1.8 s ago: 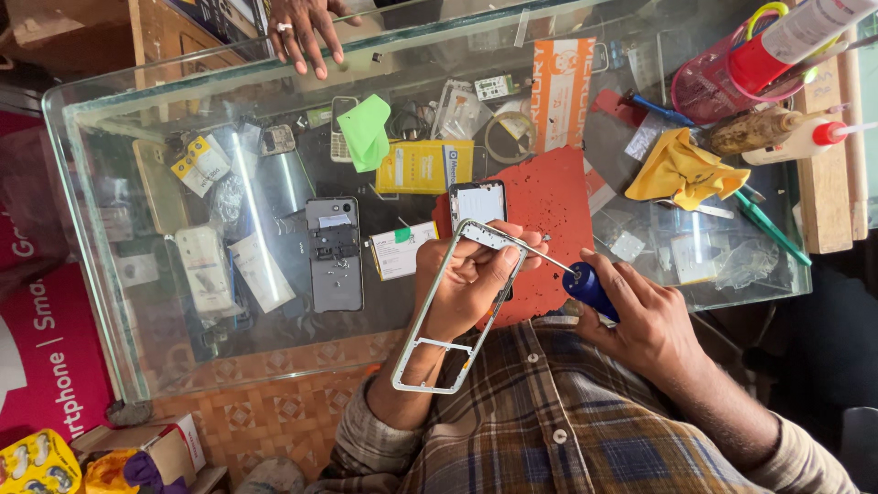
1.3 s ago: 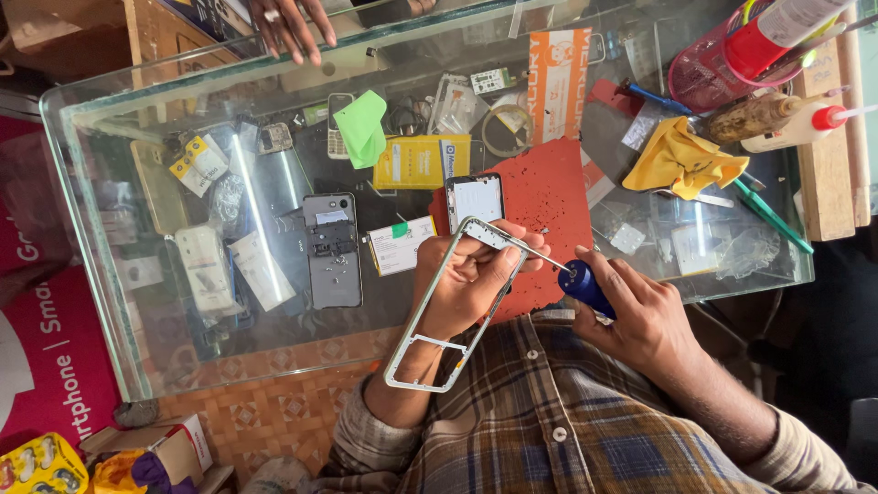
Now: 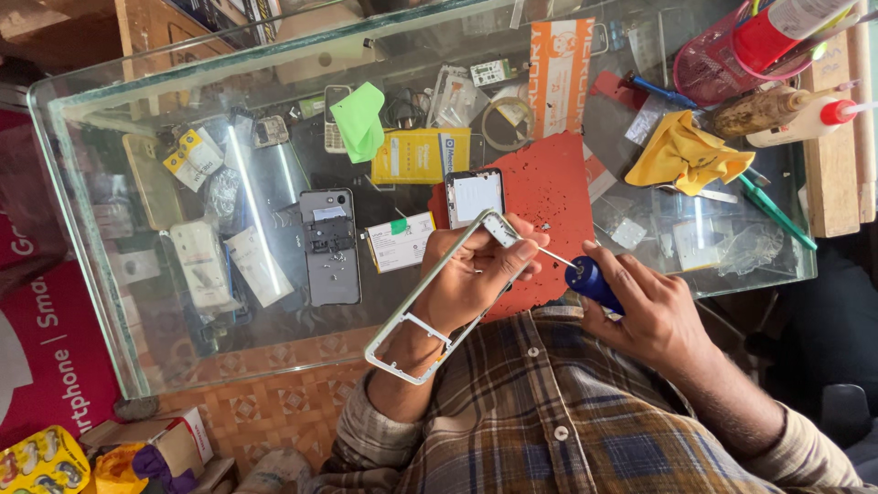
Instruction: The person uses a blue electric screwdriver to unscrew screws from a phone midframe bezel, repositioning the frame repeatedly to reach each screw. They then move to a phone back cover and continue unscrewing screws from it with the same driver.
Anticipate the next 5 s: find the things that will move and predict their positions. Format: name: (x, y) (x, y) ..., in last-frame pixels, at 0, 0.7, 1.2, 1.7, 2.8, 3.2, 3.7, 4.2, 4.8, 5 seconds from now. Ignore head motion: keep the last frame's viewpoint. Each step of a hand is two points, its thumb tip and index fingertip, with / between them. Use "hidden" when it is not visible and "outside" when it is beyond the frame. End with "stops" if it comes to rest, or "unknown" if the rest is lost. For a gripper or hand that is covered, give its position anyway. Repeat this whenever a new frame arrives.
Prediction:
silver phone midframe bezel: (446, 298) (451, 302) (456, 306) (448, 304) (455, 303) (456, 300) (463, 307) (465, 304) (460, 307) (457, 308)
left hand: (526, 249)/(533, 233) (532, 252)/(538, 237) (531, 246)/(537, 232) (529, 247)/(512, 211) (529, 242)/(517, 213) (529, 239)/(519, 213) (541, 249)/(533, 217) (532, 240)/(517, 215) (534, 248)/(531, 228) (533, 248)/(533, 226)

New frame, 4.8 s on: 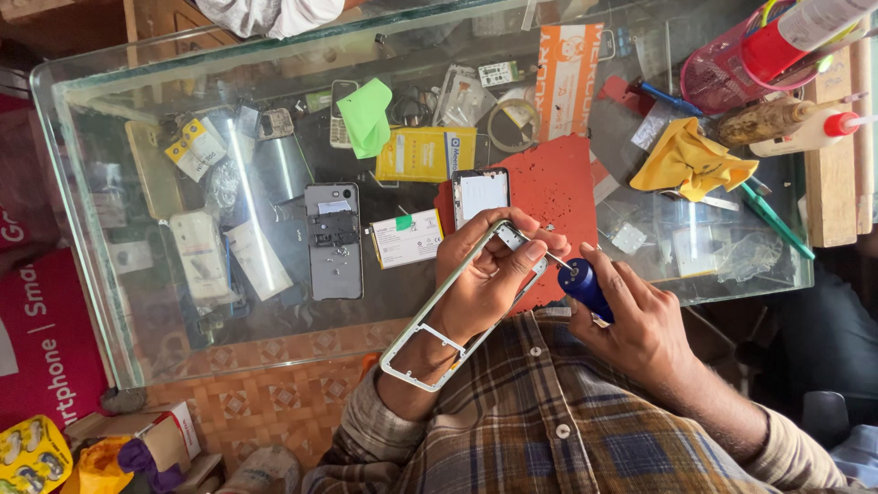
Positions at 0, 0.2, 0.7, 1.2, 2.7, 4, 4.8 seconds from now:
silver phone midframe bezel: (462, 305) (460, 305) (460, 305) (462, 308) (432, 304) (427, 294) (426, 295)
blue electric screwdriver: (584, 287) (584, 284) (583, 282) (584, 284) (611, 272) stops
left hand: (538, 248)/(535, 229) (537, 248)/(537, 227) (541, 251)/(542, 224) (544, 252)/(540, 225) (533, 247)/(546, 229) (531, 262)/(551, 238) (533, 265)/(552, 239)
right hand: (576, 302)/(590, 242) (574, 301)/(590, 241) (577, 300)/(590, 240) (577, 301)/(589, 242) (613, 291)/(607, 230) stops

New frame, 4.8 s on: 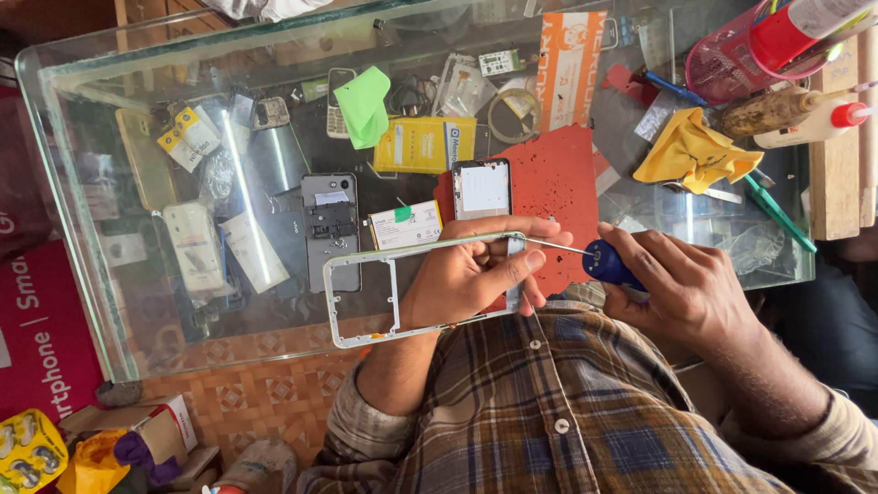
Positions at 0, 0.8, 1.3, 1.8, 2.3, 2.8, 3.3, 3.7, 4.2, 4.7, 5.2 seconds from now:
silver phone midframe bezel: (425, 288) (422, 296) (427, 294) (426, 296) (422, 301) (420, 307) (423, 303) (424, 301) (425, 302) (418, 313) (418, 315)
left hand: (535, 257)/(554, 231) (529, 251)/(548, 231) (539, 257)/(556, 230) (537, 262)/(558, 233) (538, 267)/(549, 200) (535, 248)/(554, 223) (545, 266)/(562, 223) (543, 262)/(563, 226) (544, 276)/(567, 224) (539, 260)/(553, 217) (536, 257)/(553, 231)

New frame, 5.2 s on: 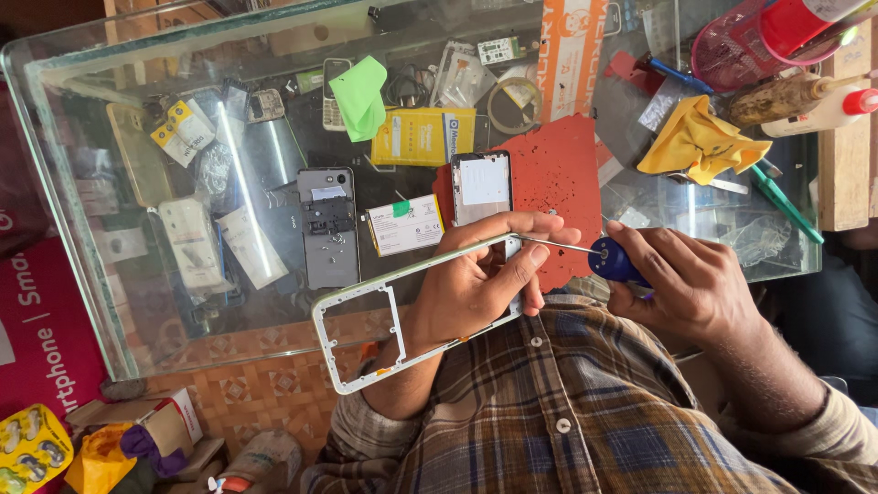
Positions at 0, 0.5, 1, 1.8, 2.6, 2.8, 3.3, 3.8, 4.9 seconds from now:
silver phone midframe bezel: (418, 312) (416, 303) (477, 298) (512, 305) (516, 312) (520, 312) (519, 312) (518, 315) (496, 297)
blue electric screwdriver: (619, 262) (628, 255) (596, 249) (607, 265) (632, 268) (625, 268) (629, 268) (639, 256) (648, 249)
left hand: (538, 251)/(555, 225) (535, 250)/(546, 205) (555, 231)/(527, 150) (526, 240)/(540, 220) (531, 252)/(539, 202) (540, 251)/(550, 207) (541, 255)/(554, 217) (536, 256)/(537, 200) (493, 225)/(509, 196)
right hand: (622, 274)/(616, 221) (631, 267)/(633, 212) (566, 254)/(574, 203) (603, 286)/(604, 215) (633, 283)/(630, 226) (629, 284)/(624, 228) (631, 283)/(626, 225) (638, 270)/(634, 214) (634, 261)/(646, 201)

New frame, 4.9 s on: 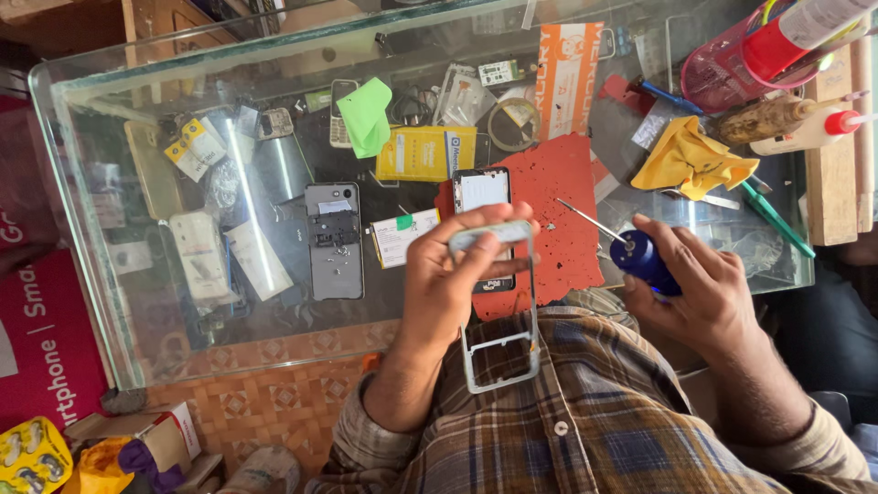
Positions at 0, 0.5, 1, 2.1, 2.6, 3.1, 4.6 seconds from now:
silver phone midframe bezel: (495, 307) (475, 290) (475, 285) (540, 226) (556, 226) (553, 228) (553, 201)
blue electric screwdriver: (643, 262) (603, 294) (612, 310) (687, 222) (578, 280) (572, 287) (575, 279)
left hand: (492, 237)/(508, 209) (446, 219)/(454, 201) (443, 213)/(451, 195) (468, 241)/(453, 201) (497, 251)/(496, 194) (490, 239)/(494, 211) (471, 236)/(493, 192)
right hand: (630, 273)/(640, 215) (605, 308)/(598, 254) (620, 325)/(601, 274) (715, 187)/(676, 159) (578, 304)/(575, 237) (570, 306)/(572, 242) (569, 290)/(585, 228)

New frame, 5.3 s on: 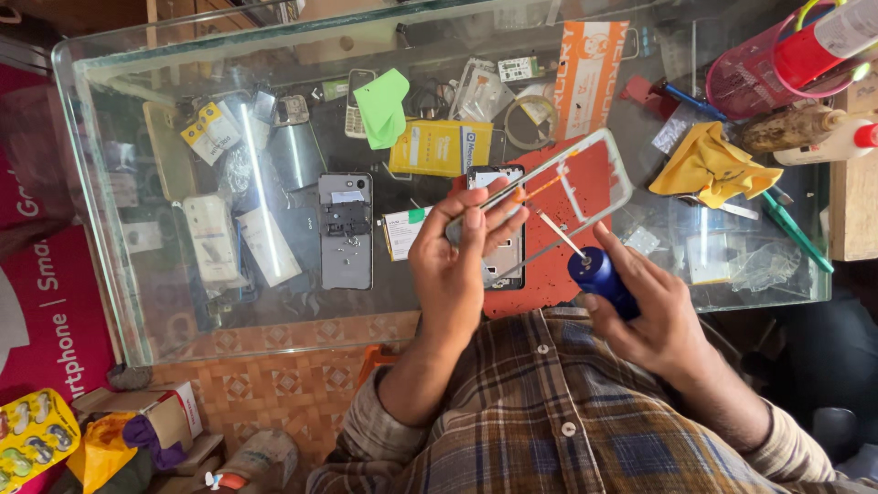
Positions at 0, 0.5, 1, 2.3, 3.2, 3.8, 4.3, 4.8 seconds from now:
silver phone midframe bezel: (539, 207) (544, 255) (539, 255) (539, 255) (539, 255) (539, 255) (539, 255) (536, 263)
blue electric screwdriver: (602, 280) (606, 277) (498, 292) (476, 331) (434, 335) (510, 305) (603, 289) (606, 255)
thin metal blade tool: (739, 210) (739, 210) hidden (604, 270) hidden hidden hidden hidden
left hand: (476, 218)/(488, 204) (533, 244)/(520, 210) (492, 221)/(507, 190) (561, 307)/(569, 306) (518, 304)/(541, 261) (466, 238)/(508, 248) (479, 243)/(465, 220) (496, 255)/(487, 249)
right hand: (593, 299)/(604, 225) (585, 291)/(594, 232) (692, 224)/(703, 199) (621, 280)/(612, 283) (643, 250)/(628, 257) (593, 260)/(601, 224) (582, 292)/(592, 263) (581, 257)/(614, 223)

